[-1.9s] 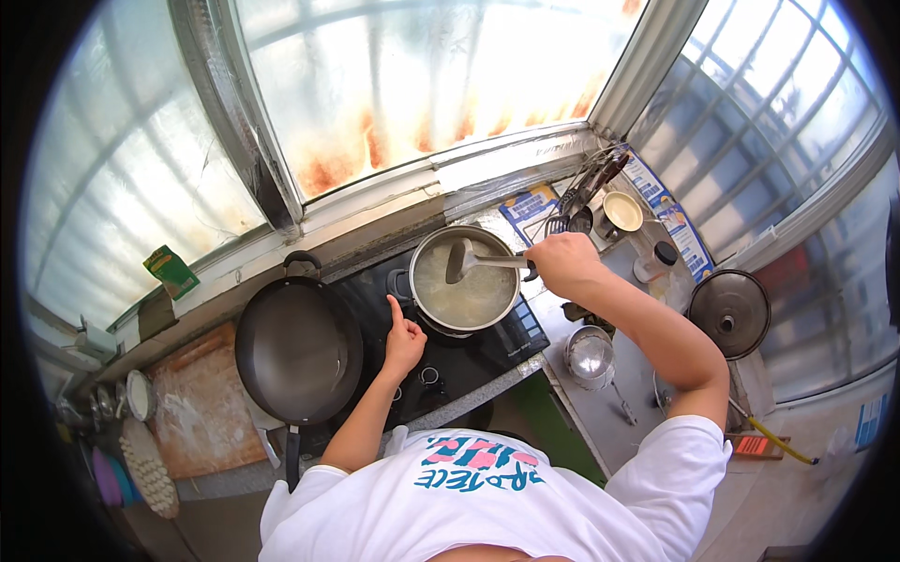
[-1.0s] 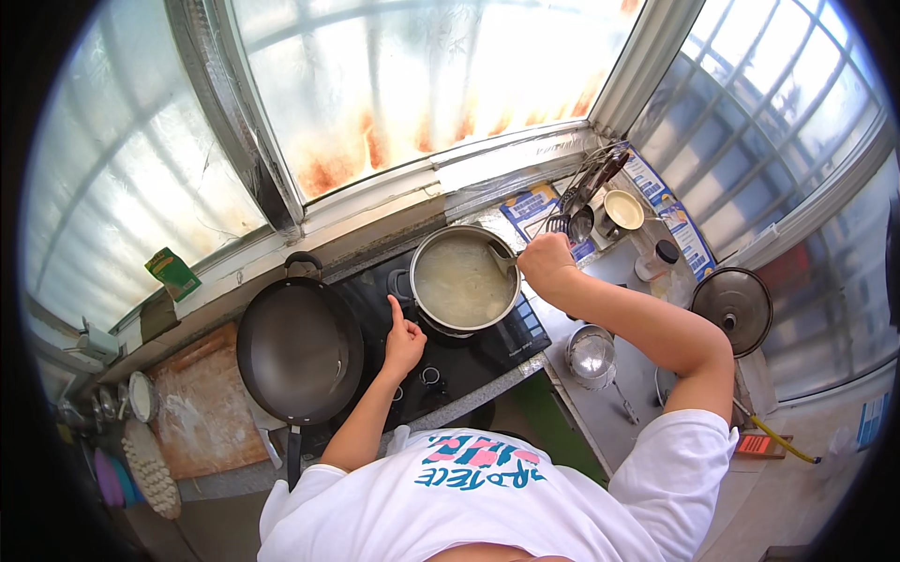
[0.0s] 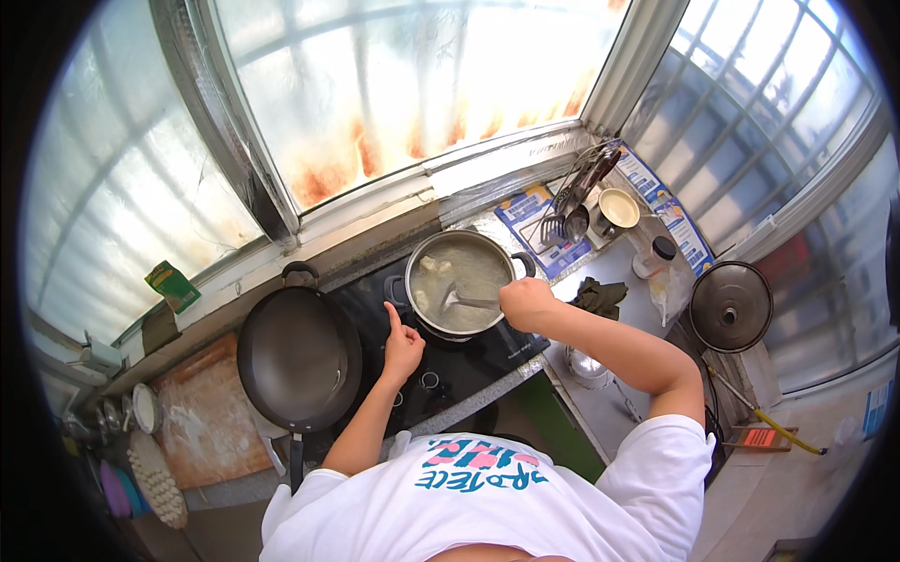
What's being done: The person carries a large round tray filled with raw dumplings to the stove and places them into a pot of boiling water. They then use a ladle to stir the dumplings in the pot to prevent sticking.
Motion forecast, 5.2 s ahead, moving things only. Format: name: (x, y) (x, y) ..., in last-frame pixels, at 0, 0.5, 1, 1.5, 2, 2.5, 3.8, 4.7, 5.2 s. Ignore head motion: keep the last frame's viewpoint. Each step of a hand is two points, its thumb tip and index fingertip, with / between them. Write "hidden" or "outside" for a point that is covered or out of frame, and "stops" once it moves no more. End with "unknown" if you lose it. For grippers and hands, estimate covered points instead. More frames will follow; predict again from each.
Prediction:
metal spatula with black handle: (482, 303) (496, 276) (511, 248) (513, 258) (511, 270) (491, 280) (511, 271) (500, 298) (482, 296)
right hand: (516, 311)/(515, 311) (553, 286)/(531, 275) (544, 258)/(543, 252) (535, 250)/(535, 247) (544, 266)/(544, 264) (532, 282)/(514, 276) (541, 277)/(541, 273) (538, 303)/(538, 301) (522, 304)/(514, 301)

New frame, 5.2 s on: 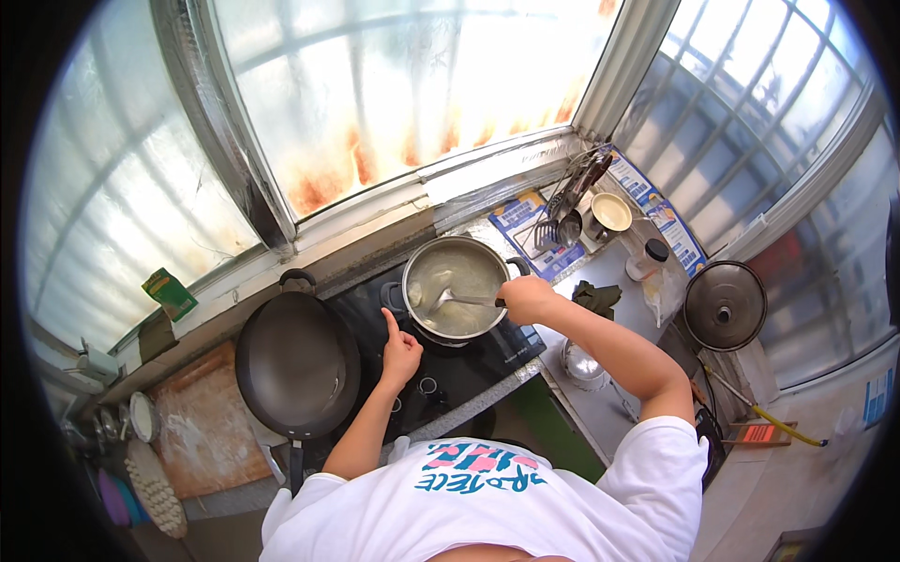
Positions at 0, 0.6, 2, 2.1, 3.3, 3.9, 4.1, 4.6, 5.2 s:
metal spatula with black handle: (478, 301) (504, 265) (501, 315) (493, 317) (514, 262) (513, 279) (514, 285) (492, 295) (487, 276)
right hand: (517, 308)/(510, 305) (552, 277)/(549, 275) (540, 321)/(539, 319) (533, 325)/(531, 322) (551, 276)/(549, 269) (542, 277)/(541, 275) (545, 281)/(545, 281) (529, 300)/(527, 298) (541, 281)/(518, 274)

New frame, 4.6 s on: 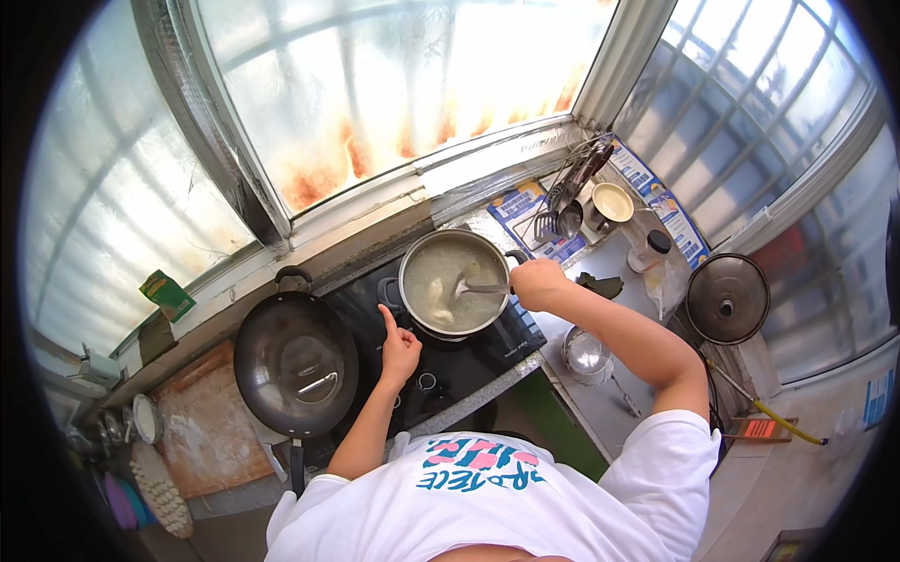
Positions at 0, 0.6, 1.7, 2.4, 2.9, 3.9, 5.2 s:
metal spatula with black handle: (491, 289) (486, 271) (510, 282) (480, 309) (479, 281) (501, 258) (480, 282)
right hand: (530, 294)/(527, 292) (541, 275)/(517, 269) (539, 287)/(536, 283) (517, 319)/(517, 320) (525, 287)/(521, 286) (530, 261)/(531, 258) (522, 287)/(512, 283)

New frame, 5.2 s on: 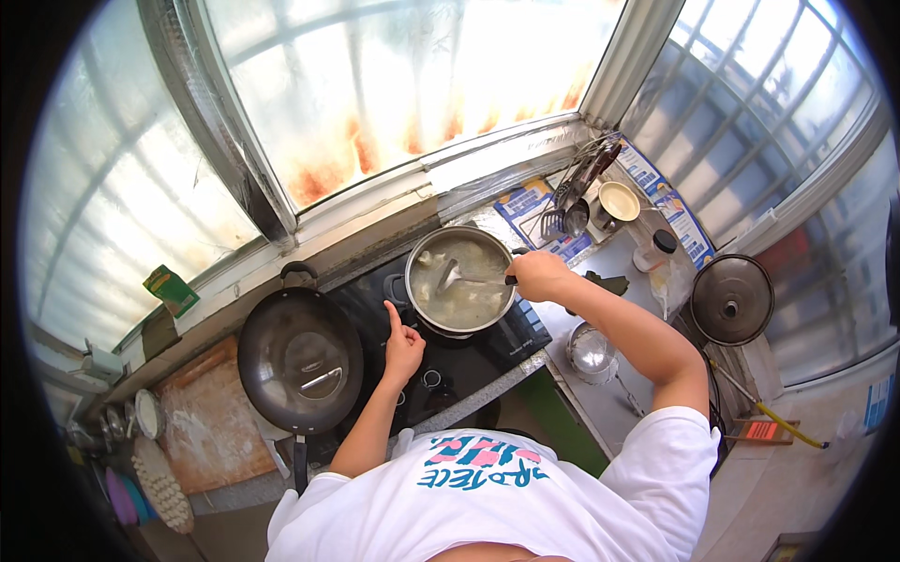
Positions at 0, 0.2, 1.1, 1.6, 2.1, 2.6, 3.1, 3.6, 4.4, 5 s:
metal spatula with black handle: (485, 280) (491, 268) (514, 278) (506, 303) (482, 302) (499, 304) (500, 302) (509, 303) (511, 319) (577, 347)
right hand: (527, 284)/(518, 280) (544, 273)/(538, 270) (544, 287)/(544, 286) (543, 309)/(542, 306) (524, 314)/(523, 311) (547, 345)/(535, 325) (530, 374)/(527, 340) (531, 370)/(531, 341) (530, 380)/(528, 354) (575, 399)/(581, 384)

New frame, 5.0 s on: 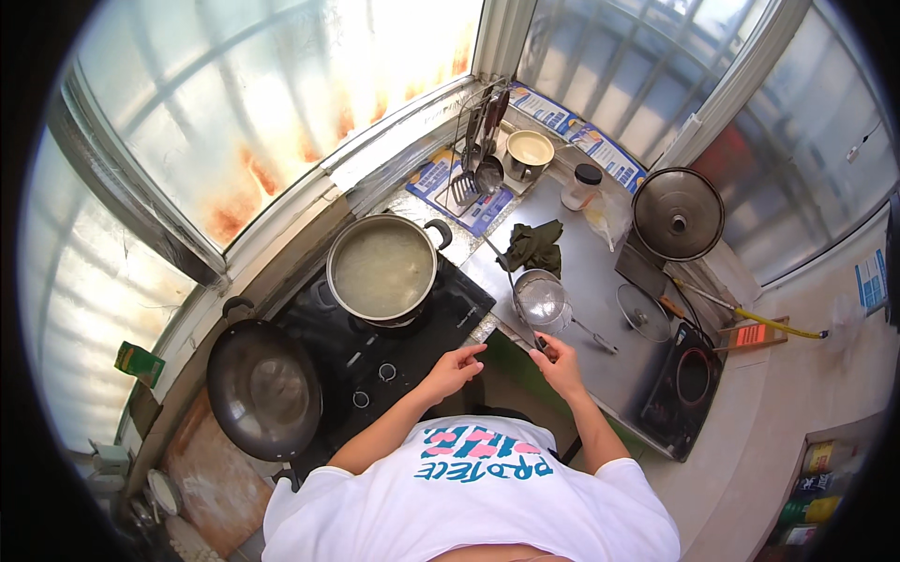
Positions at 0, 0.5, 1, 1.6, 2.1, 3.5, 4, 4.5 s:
metal spatula with black handle: (517, 302) (548, 309) (539, 302) (511, 290) (530, 249) (483, 169) (478, 170) (475, 172)
left hand: (481, 366)/(486, 347) (503, 368)/(508, 351) (521, 364)/(526, 346) (544, 336)/(542, 336) (550, 258)/(563, 269) (426, 333)/(432, 323) (428, 340)/(434, 331) (408, 345)/(410, 346)
right hand: (531, 354)/(535, 338) (559, 365)/(564, 354) (552, 361)/(557, 347) (544, 352)/(552, 322) (557, 278)/(562, 263) (478, 145)/(487, 147) (477, 155)/(486, 147) (480, 227)/(481, 222)

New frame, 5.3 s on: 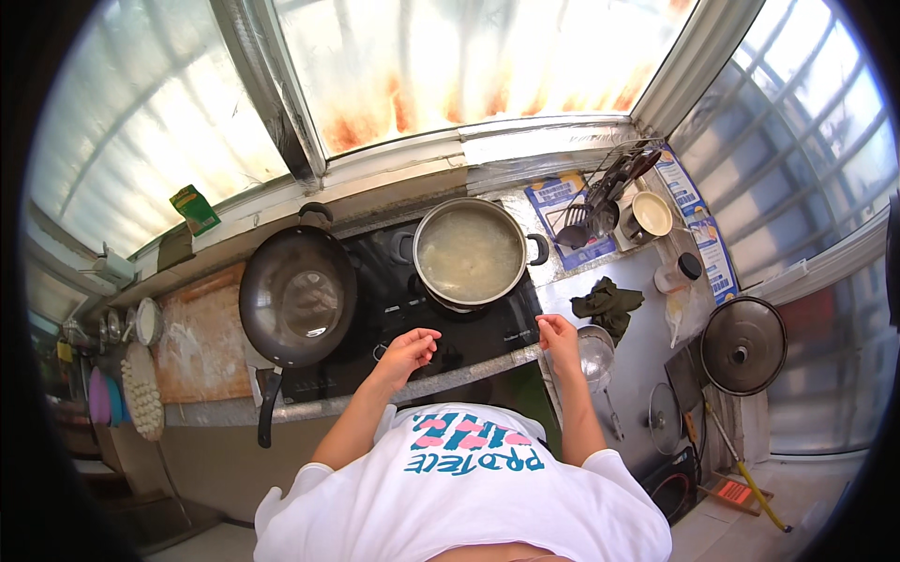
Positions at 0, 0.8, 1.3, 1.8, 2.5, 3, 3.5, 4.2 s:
left hand: (431, 338)/(438, 337) (429, 338)/(436, 336) (413, 353)/(406, 333) (427, 351)/(417, 336) (427, 350)/(417, 339) (428, 350)/(417, 339) (427, 348)/(416, 338) (426, 347)/(412, 333)
right hand: (540, 322)/(537, 319) (538, 327)/(534, 326) (517, 334)/(513, 332) (515, 343)/(513, 343) stops

